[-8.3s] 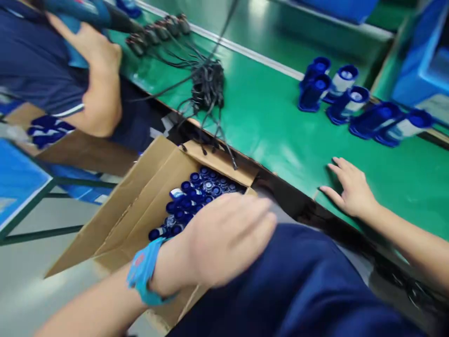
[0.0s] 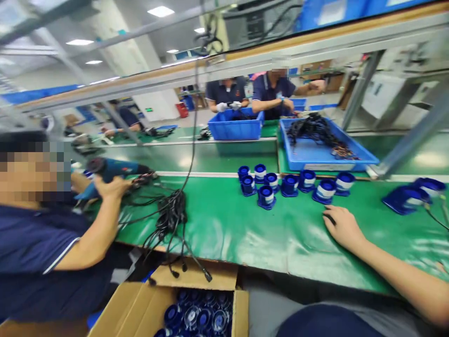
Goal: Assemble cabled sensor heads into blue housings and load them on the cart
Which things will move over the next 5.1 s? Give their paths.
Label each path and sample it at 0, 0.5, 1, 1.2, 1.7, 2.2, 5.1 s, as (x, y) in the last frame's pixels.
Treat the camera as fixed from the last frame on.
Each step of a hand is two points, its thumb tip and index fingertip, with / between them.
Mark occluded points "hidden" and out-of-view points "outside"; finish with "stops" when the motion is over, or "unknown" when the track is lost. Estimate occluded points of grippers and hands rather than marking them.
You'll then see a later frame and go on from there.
blue housing with white label: hidden hidden (234, 255) (315, 238) (388, 231) (387, 218) (382, 215)
pair of blue housings: hidden hidden (214, 232) (292, 213) (363, 205) (365, 192) (363, 202)
right hand: (327, 218)/(325, 216) (323, 221)/(321, 212) (397, 199)/(422, 186) (415, 201)/(430, 188) (438, 205)/outside (424, 333)/(402, 303) (377, 225)/(389, 224)

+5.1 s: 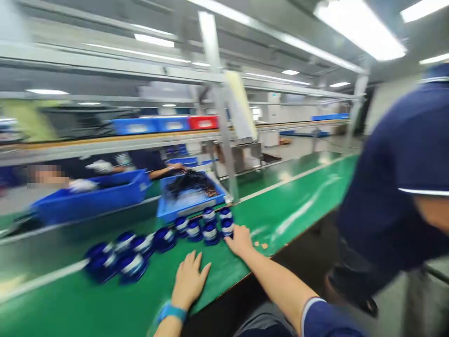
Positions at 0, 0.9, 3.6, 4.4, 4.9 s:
left hand: (207, 263)/(200, 253) (200, 263)/(194, 261) unknown
right hand: (226, 237)/(233, 231) (233, 239)/(239, 232) (280, 238)/(276, 230) (247, 235)/(254, 220) (226, 237)/(235, 231)

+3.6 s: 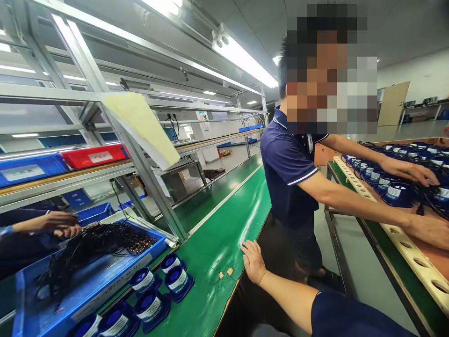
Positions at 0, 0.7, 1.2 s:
right hand: (244, 256)/(239, 249) (209, 275)/(214, 252) (182, 296)/(193, 279)

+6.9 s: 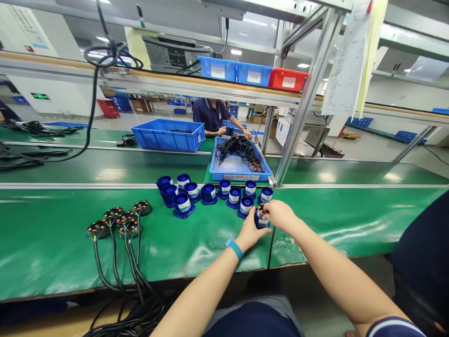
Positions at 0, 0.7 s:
left hand: (268, 230)/(256, 207) (262, 232)/(258, 218)
right hand: (265, 217)/(266, 214) (258, 226)/(261, 214)

